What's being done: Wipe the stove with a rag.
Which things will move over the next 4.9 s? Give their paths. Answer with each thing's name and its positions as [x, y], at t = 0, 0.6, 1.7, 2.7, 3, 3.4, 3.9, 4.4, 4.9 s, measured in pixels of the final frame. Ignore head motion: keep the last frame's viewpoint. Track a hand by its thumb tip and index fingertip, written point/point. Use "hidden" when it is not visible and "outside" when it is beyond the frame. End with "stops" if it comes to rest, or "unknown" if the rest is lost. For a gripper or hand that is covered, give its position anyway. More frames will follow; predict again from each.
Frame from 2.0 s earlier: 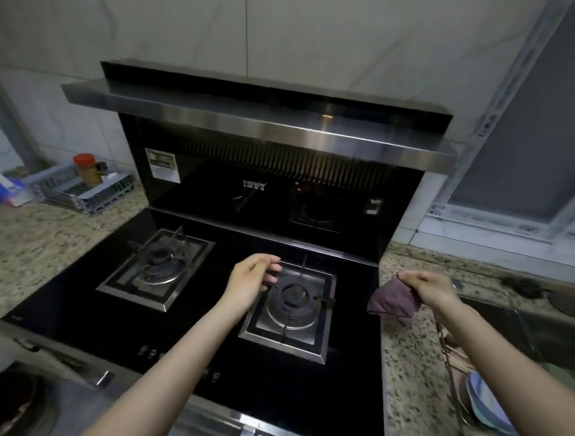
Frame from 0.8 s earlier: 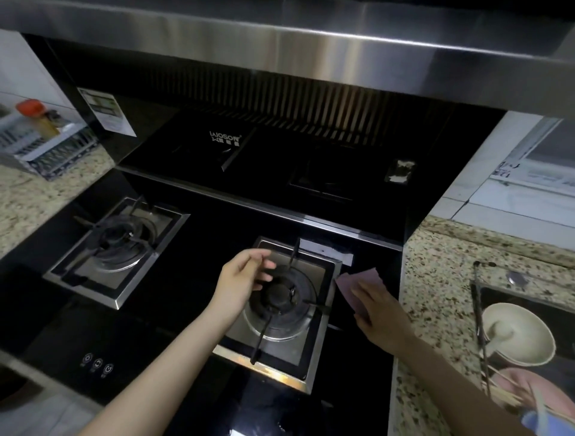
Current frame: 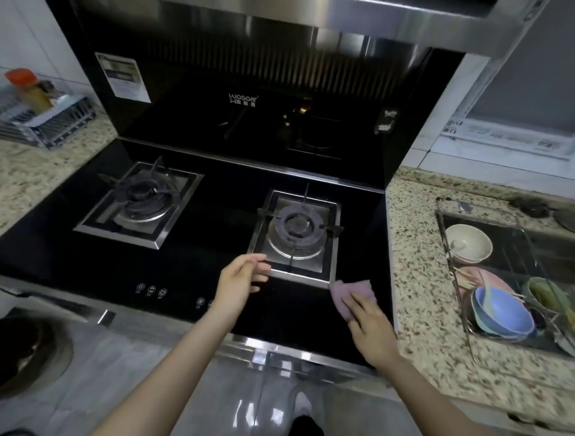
purple rag: [352, 297] [314, 308] [244, 275] [173, 249] [228, 178] [246, 178] [199, 219] [157, 259] [213, 163]
left hand: [252, 260]/[268, 257] [166, 281]/[182, 274] [166, 195]/[176, 190] [150, 151]/[164, 153] [161, 133]/[173, 134] [156, 141]/[169, 141] [154, 154]/[167, 156] [121, 167]/[135, 169] [129, 142]/[141, 141]
right hand: [351, 318]/[346, 301] [294, 312]/[307, 294] [213, 286]/[237, 276] [185, 247]/[177, 235] [239, 172]/[234, 166] [249, 187]/[246, 187] [204, 229]/[198, 229] [174, 266]/[161, 254] [217, 157]/[213, 153]

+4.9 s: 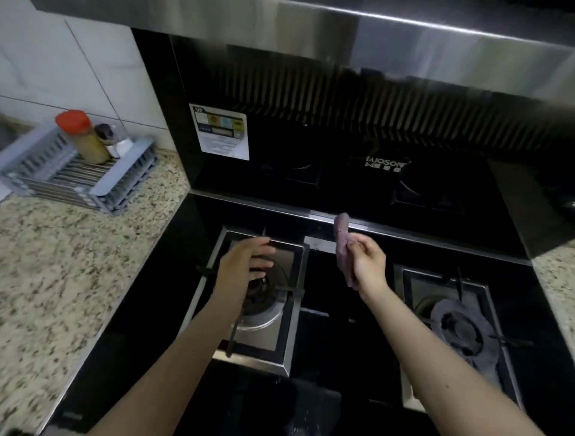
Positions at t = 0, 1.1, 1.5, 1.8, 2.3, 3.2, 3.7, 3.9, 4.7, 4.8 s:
purple rag: [344, 249] [311, 369] [270, 400] [239, 381] [207, 375] [55, 372] [119, 246] [155, 207] [160, 277] [155, 293]
left hand: [256, 242]/[271, 240] [160, 346]/[184, 342] [57, 417]/[98, 414] [39, 402]/[87, 393] [35, 377]/[82, 371] outside outside/[8, 249] outside/[28, 232] [32, 232]/[65, 242] [38, 241]/[70, 251]
right hand: [350, 241]/[344, 237] [313, 393]/[305, 381] [267, 425]/[261, 406] [237, 404]/[230, 388] [205, 398]/[197, 383] [79, 372]/[67, 367] [129, 246]/[121, 240] [162, 214]/[159, 208] [160, 294]/[164, 280] [153, 309]/[156, 298]

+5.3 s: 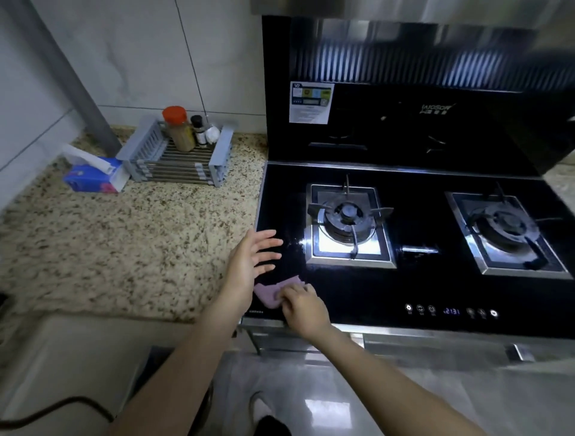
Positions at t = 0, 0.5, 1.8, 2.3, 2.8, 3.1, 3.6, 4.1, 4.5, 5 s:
purple rag: [278, 291] [291, 316] outside outside outside outside outside outside outside outside
left hand: [251, 228]/[277, 233] [235, 268]/[265, 268] outside outside outside outside outside outside outside outside
right hand: [287, 301]/[279, 296] [300, 309]/[291, 313] outside outside outside outside outside outside outside outside

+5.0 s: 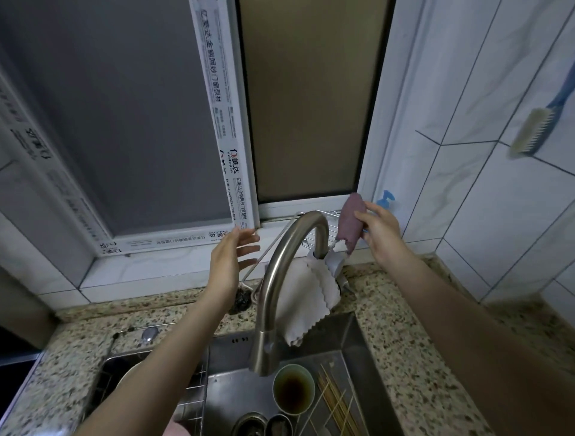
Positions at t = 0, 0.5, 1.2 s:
purple rag: [350, 222] [312, 216] [315, 213]
left hand: [233, 227]/[255, 231] [223, 226]/[243, 231] [235, 230]/[258, 235]
right hand: [356, 215]/[358, 203] [323, 215]/[319, 217] [338, 213]/[331, 219]

